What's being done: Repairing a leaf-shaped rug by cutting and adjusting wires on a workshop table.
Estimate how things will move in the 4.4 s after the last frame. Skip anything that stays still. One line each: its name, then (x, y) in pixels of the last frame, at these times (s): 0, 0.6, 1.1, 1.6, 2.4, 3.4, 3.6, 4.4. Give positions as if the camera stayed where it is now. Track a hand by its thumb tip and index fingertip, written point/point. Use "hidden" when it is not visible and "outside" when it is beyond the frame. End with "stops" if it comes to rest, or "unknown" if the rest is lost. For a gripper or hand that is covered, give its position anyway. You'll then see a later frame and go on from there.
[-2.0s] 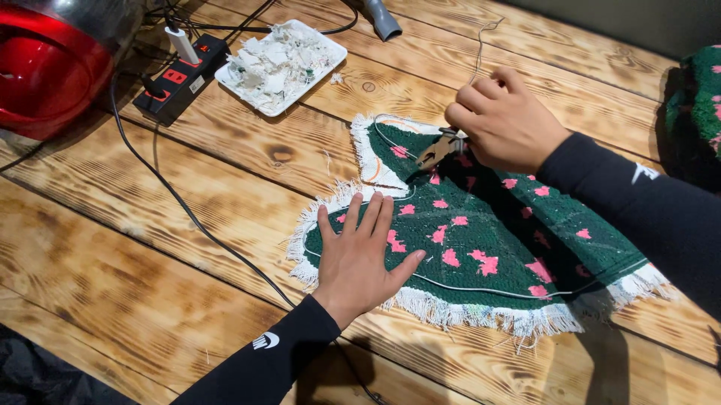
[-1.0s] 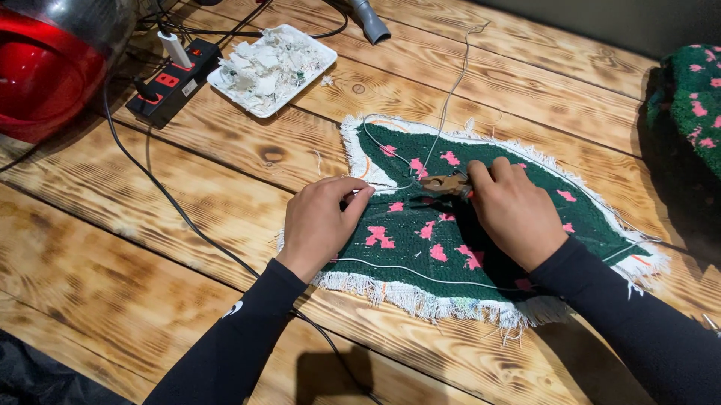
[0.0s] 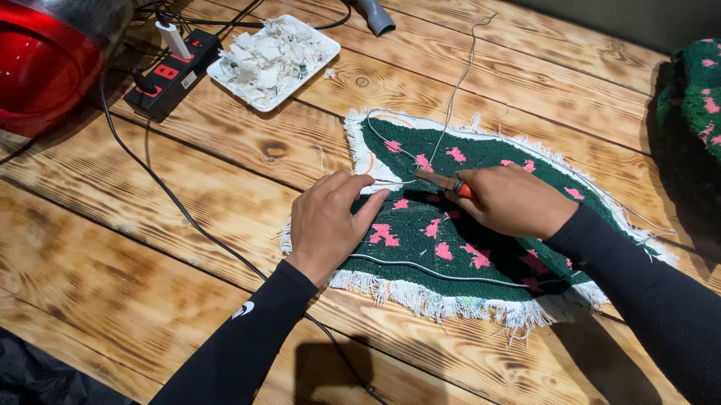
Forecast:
pliers with red and black handles: (451, 185) (452, 184) (485, 176) (493, 182) stops
left hand: (386, 194)/(371, 184) (381, 193)/(369, 185) (372, 194)/(369, 191) (331, 180)/(329, 185) (315, 178)/(307, 202) (294, 184)/(312, 199) (300, 182)/(311, 204) (309, 186)/(295, 217)
right hand: (456, 202)/(468, 198) (445, 207)/(464, 220) (492, 196)/(503, 186) (496, 202)/(520, 185) (415, 276)/(419, 266) (411, 258)/(405, 255) (408, 261)/(404, 258) (387, 257)/(401, 271)

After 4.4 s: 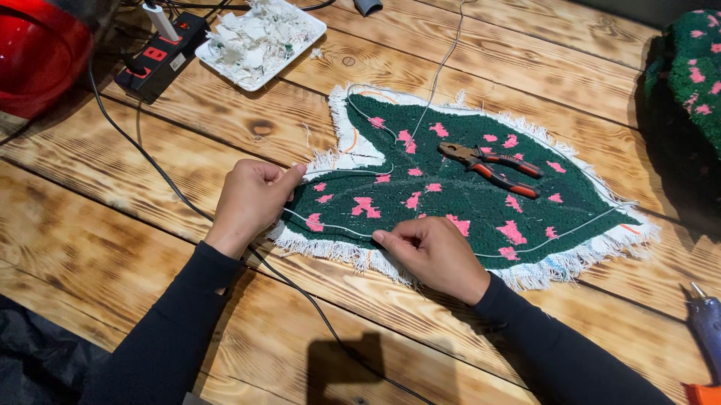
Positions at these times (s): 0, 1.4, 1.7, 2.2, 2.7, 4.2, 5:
leaf-shaped white wire frame: (391, 169) (398, 165) (402, 164) (394, 157) (374, 191) (374, 182) (375, 183)
long thin loose wire: (445, 61) (445, 61) (445, 61) (445, 61) (453, 57) (511, 21) (511, 21)
left hand: (302, 168)/(289, 199) (369, 214)/(356, 170) (369, 214)/(356, 167) (401, 169)/(377, 174) (396, 157)/(378, 146) (381, 106)/(386, 96) (386, 95)/(388, 93)
right hand: (378, 236)/(393, 251) (600, 175)/(603, 172) (599, 179)/(602, 178) (601, 182)/(602, 182) (584, 192)/(585, 192) (586, 172)/(582, 189) (589, 167)/(584, 181)

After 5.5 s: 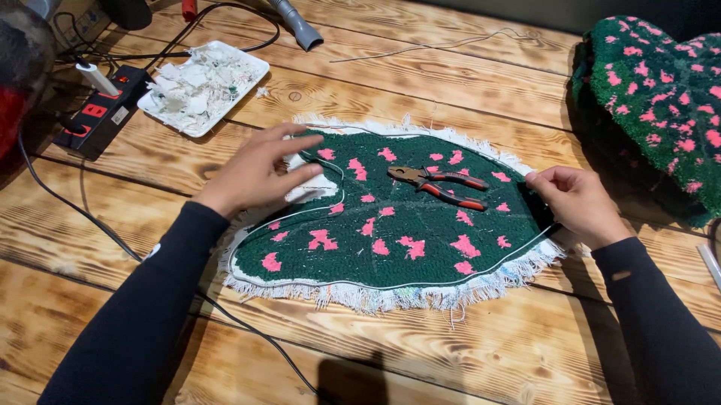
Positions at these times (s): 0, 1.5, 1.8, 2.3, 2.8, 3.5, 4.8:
left hand: (316, 170)/(319, 139) (323, 212)/(335, 203) (324, 211)/(335, 204) (326, 210)/(336, 204) (327, 206)/(341, 199) (328, 204)/(340, 198) (311, 211)/(323, 203)
right hand: (532, 180)/(528, 190) (544, 188)/(534, 183) (582, 204)/(570, 197) (569, 223)/(562, 217) (578, 227)/(569, 217) (575, 227)/(566, 218) (576, 228)/(569, 223)

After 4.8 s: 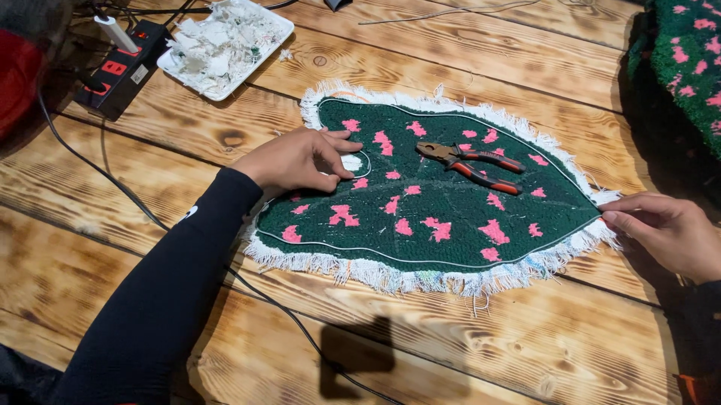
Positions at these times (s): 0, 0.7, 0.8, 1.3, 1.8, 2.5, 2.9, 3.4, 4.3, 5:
left hand: (332, 187)/(345, 179) (344, 188)/(329, 184) (346, 186)/(327, 182) (345, 182)/(327, 180) (347, 181)/(330, 180) (342, 189)/(335, 184) stops

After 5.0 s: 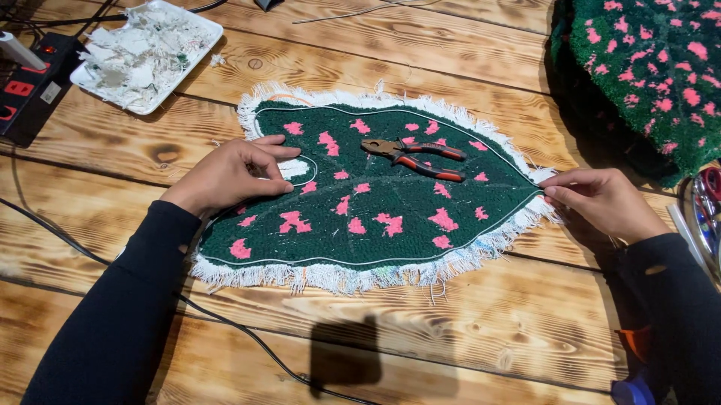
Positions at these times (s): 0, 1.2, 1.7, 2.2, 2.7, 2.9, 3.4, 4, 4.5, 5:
left hand: (285, 194)/(280, 193) (289, 190)/(273, 193) (291, 188)/(280, 187) (288, 197)/(291, 189) (290, 190)/(292, 186) (291, 191)/(295, 184) (285, 199)/(306, 185) (302, 217)/(301, 182) (315, 222)/(311, 167) (317, 254)/(309, 168)

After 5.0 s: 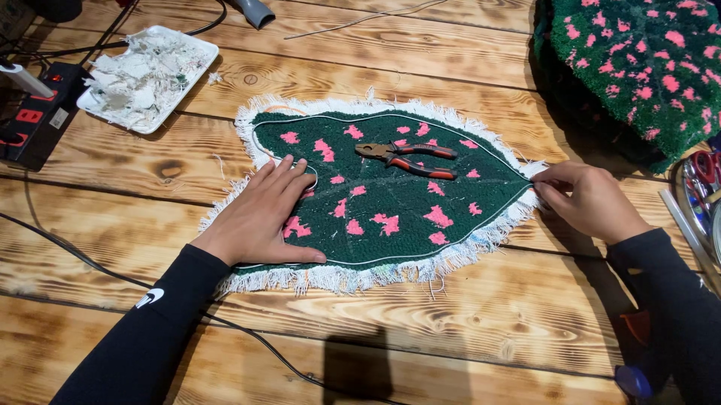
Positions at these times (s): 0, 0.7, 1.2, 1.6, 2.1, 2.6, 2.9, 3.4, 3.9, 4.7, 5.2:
left hand: (321, 261)/(309, 177) (321, 261)/(308, 171) (321, 257)/(311, 167) (311, 246)/(308, 175) (237, 220)/(251, 204) (239, 257)/(238, 214) (214, 246)/(238, 210) (220, 268)/(241, 213) (216, 271)/(241, 216) (229, 274)/(234, 213) (225, 265)/(224, 201)
right hand: (538, 188)/(537, 179) (481, 234)/(495, 188) (467, 245)/(510, 162) (464, 248)/(508, 176) (469, 248)/(511, 171) (469, 244)/(509, 171) (471, 246)/(517, 178) (474, 246)/(514, 184) (472, 248)/(515, 186) (474, 244)/(514, 184) (472, 242)/(508, 180)

